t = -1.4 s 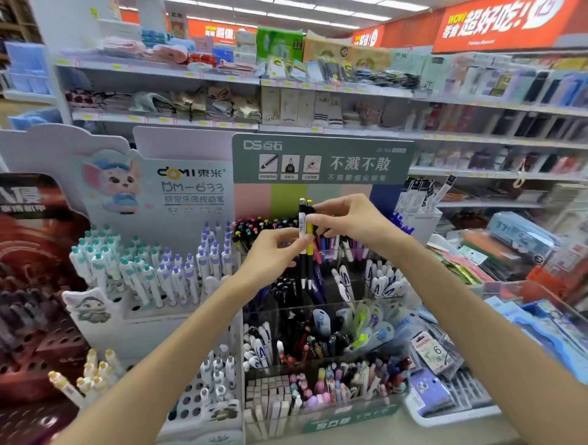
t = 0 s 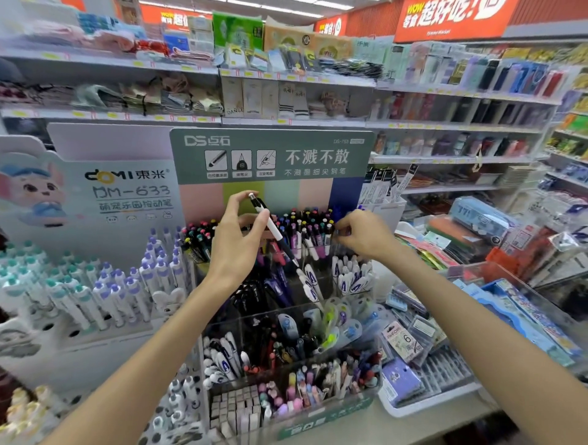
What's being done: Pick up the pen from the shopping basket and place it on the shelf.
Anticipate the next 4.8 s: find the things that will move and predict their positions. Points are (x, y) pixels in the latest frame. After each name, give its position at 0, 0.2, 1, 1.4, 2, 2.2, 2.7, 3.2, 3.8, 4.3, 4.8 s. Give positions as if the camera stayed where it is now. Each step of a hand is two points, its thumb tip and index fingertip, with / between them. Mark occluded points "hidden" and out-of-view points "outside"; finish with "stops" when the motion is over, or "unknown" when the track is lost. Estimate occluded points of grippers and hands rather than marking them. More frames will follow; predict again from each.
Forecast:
white and black pen: (275, 230) (269, 215) (266, 243) hidden hidden hidden hidden hidden hidden hidden hidden
left hand: (267, 210)/(260, 192) (260, 191)/(250, 179) (270, 225)/(261, 226) (262, 246)/(255, 212) (197, 250)/(187, 238) (194, 243)/(196, 230) (212, 236)/(199, 208) (211, 232)/(206, 215) (196, 224)/(192, 220) (213, 235)/(191, 220) (220, 234)/(189, 224)
right hand: (337, 236)/(335, 231) (336, 218)/(329, 210) (297, 228)/(290, 220) (301, 224)/(293, 220) (214, 243)/(212, 208) (219, 245)/(208, 219) (214, 245)/(213, 218) (216, 245)/(214, 219) (221, 227)/(222, 221) (219, 232)/(218, 221) (217, 231)/(218, 223)

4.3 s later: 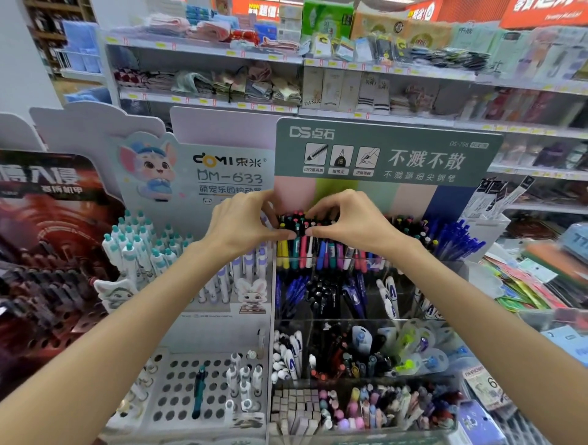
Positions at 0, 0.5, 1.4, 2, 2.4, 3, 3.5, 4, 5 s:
left hand: (300, 231)/(280, 213) (307, 232)/(277, 216) (326, 235)/(333, 219) (337, 229)/(335, 217) (348, 241)/(340, 215) (348, 238)/(341, 218) (345, 229)/(351, 215) (365, 246)/(364, 230) (379, 232)/(370, 222)
right hand: (305, 229)/(305, 217) (304, 228)/(304, 219) (352, 236)/(349, 230) (341, 234)/(346, 226) (343, 232)/(346, 225) (351, 226)/(346, 221) (364, 219)/(360, 213) (370, 241)/(369, 224) (380, 232)/(377, 221)

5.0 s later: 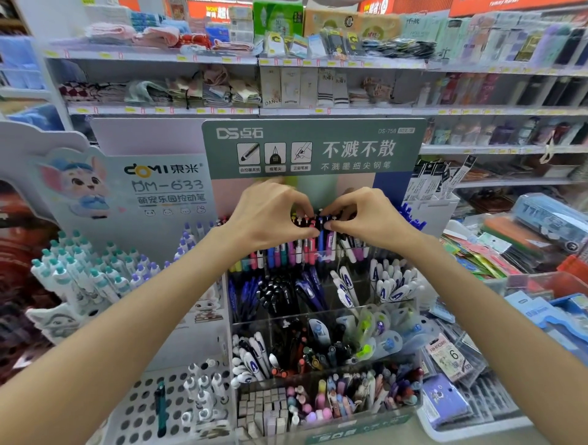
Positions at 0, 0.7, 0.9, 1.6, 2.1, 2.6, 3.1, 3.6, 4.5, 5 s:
left hand: (320, 225)/(312, 215) (320, 224)/(315, 212) (320, 223)/(317, 212) (343, 225)/(346, 209) (350, 236)/(342, 220) (351, 226)/(346, 217) (355, 217)/(352, 206) (363, 216)/(364, 207) (365, 222)/(361, 209) (377, 212)/(365, 203)
right hand: (324, 224)/(321, 214) (327, 224)/(330, 218) (329, 223)/(331, 214) (379, 223)/(374, 212) (360, 237)/(362, 220) (358, 233)/(356, 220) (363, 230)/(365, 212) (370, 232)/(370, 212) (370, 234)/(374, 215) (399, 205)/(398, 196)

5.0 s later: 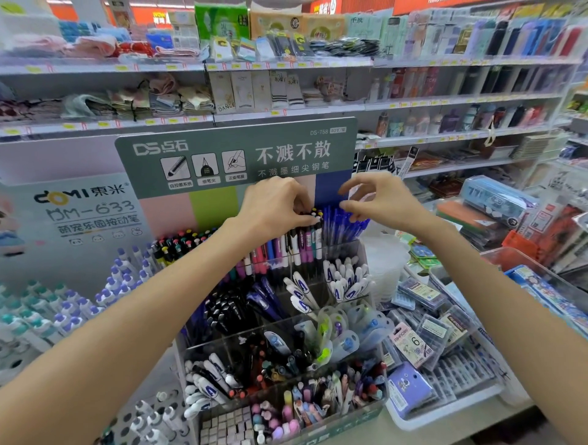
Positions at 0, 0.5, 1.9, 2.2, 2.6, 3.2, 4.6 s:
left hand: (320, 214)/(309, 206) (352, 215)/(352, 200) (345, 213)/(333, 200) (350, 213)/(340, 207) (341, 216)/(339, 206) (338, 214)/(342, 205) (356, 214)/(344, 199)
right hand: (342, 204)/(340, 195) (357, 235)/(358, 216) (345, 229)/(355, 216) (345, 230)/(355, 217) (345, 230)/(355, 216) (343, 232)/(353, 214) (353, 228)/(353, 217)

